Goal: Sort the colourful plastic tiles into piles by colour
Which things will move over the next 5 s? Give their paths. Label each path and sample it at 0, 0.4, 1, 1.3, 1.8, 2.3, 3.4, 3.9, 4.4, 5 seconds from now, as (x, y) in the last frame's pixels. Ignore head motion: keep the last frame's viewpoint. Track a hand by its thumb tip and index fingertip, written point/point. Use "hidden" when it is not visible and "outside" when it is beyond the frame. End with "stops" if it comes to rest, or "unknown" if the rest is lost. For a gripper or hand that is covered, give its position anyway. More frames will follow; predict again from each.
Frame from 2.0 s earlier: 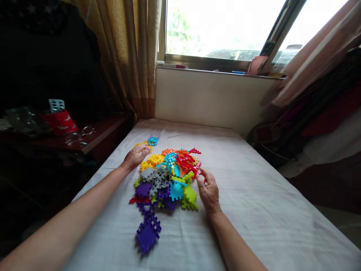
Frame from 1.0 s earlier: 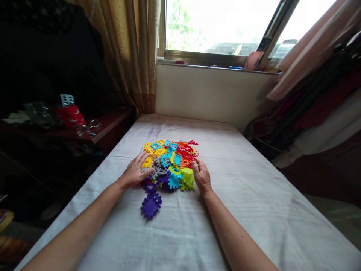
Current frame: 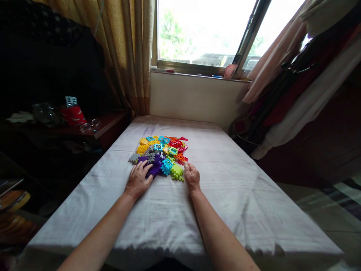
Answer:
lime green square tile: hidden (178, 171) (186, 164) (195, 160) (196, 154) (195, 152) (195, 152) (195, 152) (195, 152) hidden
lime green square tile: (177, 175) (177, 175) (177, 175) (177, 175) (177, 175) (175, 180) (205, 163) (204, 159) (204, 159) hidden
lime green triangle tile: hidden hidden hidden hidden hidden hidden (178, 182) (177, 179) (176, 175) (206, 161)
blue open-frame tile: (167, 165) (167, 165) (167, 165) (167, 165) (167, 165) (167, 165) (167, 165) (162, 162) (152, 157) (144, 156)
left hand: (151, 174)/(152, 165) (157, 180)/(161, 173) (158, 181)/(161, 178) (152, 171)/(154, 172) (128, 152)/(127, 151) unknown
right hand: (184, 164)/(180, 163) (176, 175)/(179, 167) (189, 167)/(186, 166) (198, 160)/(197, 159) (198, 159)/(197, 158) (173, 184)/(171, 173) (202, 163)/(203, 158) (169, 179)/(166, 171) (175, 178)/(175, 172) (204, 162)/(206, 160)

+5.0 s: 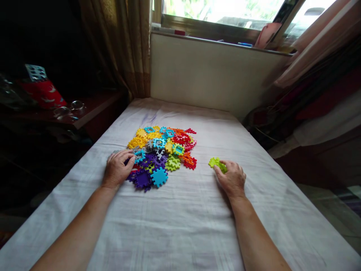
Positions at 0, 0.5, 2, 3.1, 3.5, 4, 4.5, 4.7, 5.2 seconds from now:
blue solid square tile: (159, 177) (159, 185) (165, 198) stops
lime green window tile: (150, 168) (150, 168) (150, 168) (142, 168) (156, 166) (210, 155) (224, 164) stops
lime green open-frame tile: (178, 149) (178, 149) (178, 149) (178, 149) (178, 149) (178, 149) (178, 149) (178, 149) (182, 157)
left hand: (134, 157)/(135, 159) (155, 176)/(156, 159) (137, 159)/(137, 165) (143, 174)/(142, 162) (152, 169)/(153, 167) (161, 178)/(163, 170) (156, 173)/(158, 171) (159, 178)/(161, 173) (167, 201)/(171, 190)
right hand: (217, 165)/(219, 162) (166, 180)/(164, 171) (179, 170)/(175, 166) (228, 162)/(227, 159) (183, 169)/(181, 164) (215, 158)/(212, 157) (235, 165)/(232, 166) (232, 163)/(230, 161) (181, 167)/(180, 162)

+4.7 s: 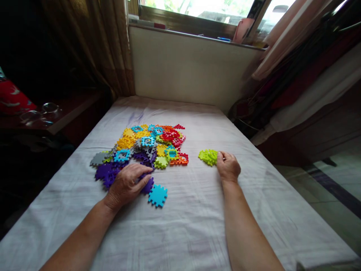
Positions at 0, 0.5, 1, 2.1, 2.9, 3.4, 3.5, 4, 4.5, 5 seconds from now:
blue solid square tile: (158, 196) (158, 196) (158, 196) (151, 188) stops
lime green open-frame tile: (171, 154) (171, 153) (209, 150) (210, 156) hidden hidden hidden hidden hidden hidden
lime green square tile: (161, 162) (161, 162) (161, 162) (161, 162) (161, 163) (163, 163) (163, 163) (207, 151) stops
lime green lattice tile: hidden hidden hidden hidden hidden hidden hidden (160, 165) (160, 164) (169, 154)
left hand: (150, 176)/(152, 172) (160, 198)/(164, 187) (159, 192)/(162, 186) (153, 184)/(157, 180) stops
right hand: (219, 154)/(217, 153) (172, 164)/(171, 159) (206, 152)/(205, 150) (161, 169)/(163, 165) (163, 171)/(166, 166) (161, 170)/(166, 165) (166, 169)/(169, 162) (206, 155)/(210, 151) (163, 169)/(166, 165) (173, 162)/(177, 155)

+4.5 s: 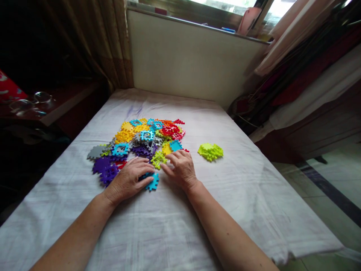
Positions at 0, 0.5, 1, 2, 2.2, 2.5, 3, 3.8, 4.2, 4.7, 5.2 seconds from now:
lime green lattice tile: (159, 159) (169, 149) (212, 149) (211, 149) hidden hidden hidden hidden hidden hidden hidden
lime green triangle tile: hidden (158, 158) (158, 158) (162, 157) (171, 152) (214, 148) (213, 149) hidden hidden hidden hidden
lime green openwork tile: hidden hidden hidden hidden hidden hidden (167, 142) (165, 143) (164, 145) (203, 140) (205, 144)
left hand: (153, 178)/(156, 174) (152, 178)/(155, 174) (152, 178)/(154, 174) (151, 177)/(154, 173) (150, 176)/(153, 172) (151, 176)/(153, 172) (151, 176)/(153, 172) (154, 179)/(156, 165) stops
right hand: (163, 163)/(166, 160) (172, 157)/(177, 150) (215, 146)/(216, 147) (163, 160)/(161, 159) (178, 151)/(173, 150) (222, 142)/(216, 145) (188, 148)/(187, 143) (170, 149)/(166, 146) (168, 147)/(167, 145) (205, 138)/(206, 137) (207, 142)/(206, 140)

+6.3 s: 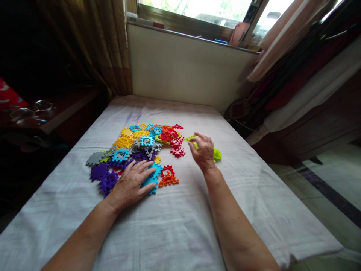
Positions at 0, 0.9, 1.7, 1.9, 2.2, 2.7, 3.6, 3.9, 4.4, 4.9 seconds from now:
bunch of red tiles: (169, 135) (169, 135) (166, 159) (167, 161) stops
lime green open-frame tile: hidden hidden (177, 138) (177, 138) (179, 137) (189, 135) (210, 150) hidden hidden hidden
lime green cut-out tile: hidden hidden hidden hidden hidden hidden hidden (169, 142) (175, 140) (182, 137)
right hand: (189, 144)/(188, 143) (190, 146)/(186, 141) (164, 166)/(162, 158) (169, 154)/(167, 153) (179, 140)/(181, 135) (194, 135)/(192, 134) (178, 142)/(173, 140) (176, 141)/(174, 139) (168, 143)/(168, 141) (187, 135)/(186, 137)

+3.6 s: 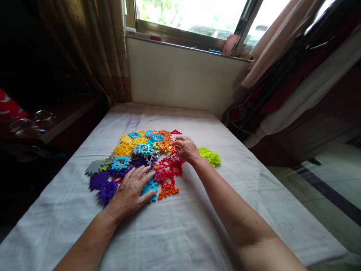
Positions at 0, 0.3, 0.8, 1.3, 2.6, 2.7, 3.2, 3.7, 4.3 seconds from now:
lime green cut-out tile: hidden (168, 148) (174, 145) (180, 143) (202, 143) stops
right hand: (177, 147)/(172, 146) (175, 146)/(173, 144) (167, 149)/(167, 147) (185, 140)/(185, 142) (199, 153)/(199, 152) (197, 151)/(198, 150) (164, 147)/(163, 143) (174, 141)/(175, 141) (176, 143)/(174, 144)

